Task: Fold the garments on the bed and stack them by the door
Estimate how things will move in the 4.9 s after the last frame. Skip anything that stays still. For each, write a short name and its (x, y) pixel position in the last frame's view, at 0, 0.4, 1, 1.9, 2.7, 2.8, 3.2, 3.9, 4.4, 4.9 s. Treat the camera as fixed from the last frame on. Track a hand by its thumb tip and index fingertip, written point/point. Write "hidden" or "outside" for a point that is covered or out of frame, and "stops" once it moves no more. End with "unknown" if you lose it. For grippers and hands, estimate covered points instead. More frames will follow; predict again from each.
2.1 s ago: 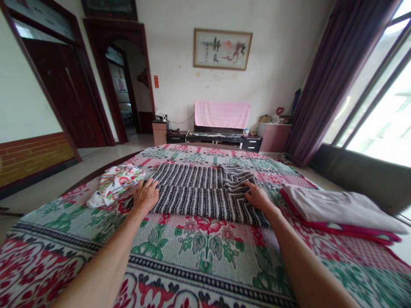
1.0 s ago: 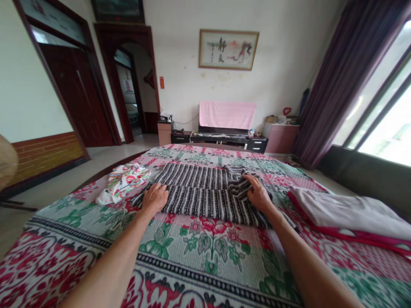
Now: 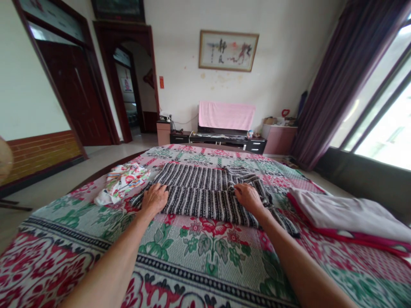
right hand: (236, 189)/(234, 189) (233, 187)/(232, 189) (226, 190)/(226, 188) (226, 191)/(226, 188) (244, 183)/(249, 182) (245, 183)/(249, 183) (251, 185)/(249, 181) (252, 185)/(245, 173) (249, 182)/(244, 174) (247, 181)/(243, 178)

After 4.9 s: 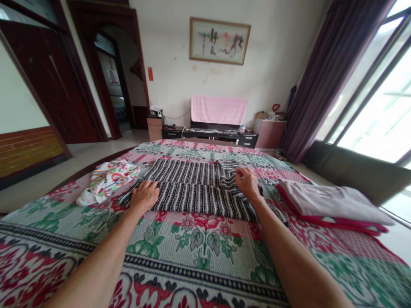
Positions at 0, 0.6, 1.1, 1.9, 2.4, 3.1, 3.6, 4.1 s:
right hand: (239, 175)/(235, 171) (231, 184)/(228, 183) (238, 192)/(236, 185) (239, 195)/(236, 191) (239, 195)/(236, 191) (248, 194)/(244, 188) (260, 194)/(259, 190) (259, 198)/(263, 204)

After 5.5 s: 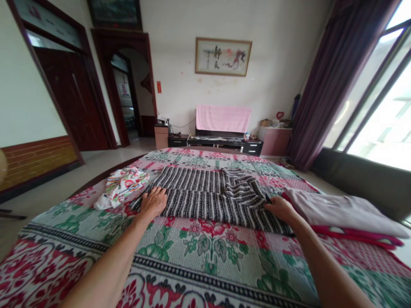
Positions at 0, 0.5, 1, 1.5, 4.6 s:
black and white striped knit sweater: (204, 195) (204, 194) (204, 195) (204, 194) (201, 207)
left hand: (165, 195)/(166, 191) (165, 195)/(166, 191) (164, 195)/(165, 191) (161, 199)/(163, 199) (185, 203)/(185, 194)
right hand: (266, 205)/(268, 210) (269, 208)/(268, 206) (270, 209)/(269, 208) (256, 220)/(253, 218) unknown

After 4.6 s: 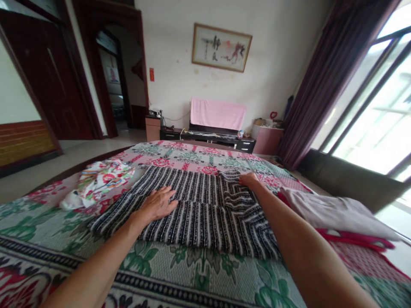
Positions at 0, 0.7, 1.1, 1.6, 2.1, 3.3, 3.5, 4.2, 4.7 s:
left hand: (175, 201)/(175, 192) (175, 201)/(175, 192) (175, 201)/(175, 192) (139, 202)/(139, 195) (120, 202)/(117, 201) (121, 200)/(118, 199) (119, 199)/(117, 202) (114, 199)/(113, 204) (116, 202)/(115, 204)

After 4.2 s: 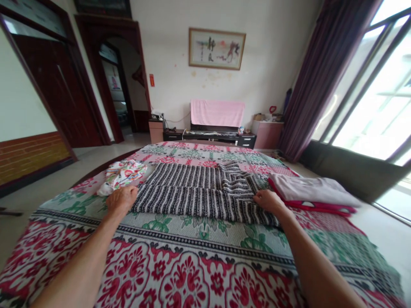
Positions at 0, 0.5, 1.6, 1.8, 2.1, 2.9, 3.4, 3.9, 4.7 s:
left hand: (136, 188)/(134, 193) (137, 190)/(136, 193) (154, 173)/(152, 173) (154, 166)/(152, 167) (157, 169)/(156, 165) (154, 189)/(156, 185) (149, 188)/(147, 185) (158, 194)/(156, 193) (152, 195)/(154, 196)

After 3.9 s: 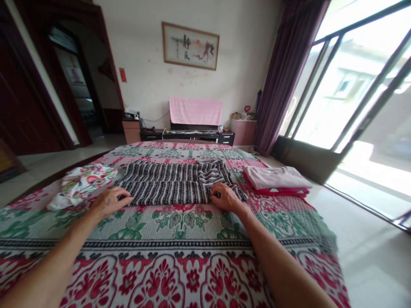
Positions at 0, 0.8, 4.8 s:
left hand: (131, 198)/(129, 198) (123, 200)/(126, 201) (135, 173)/(129, 168)
right hand: (213, 198)/(211, 197) (218, 195)/(213, 196) (219, 165)/(220, 160)

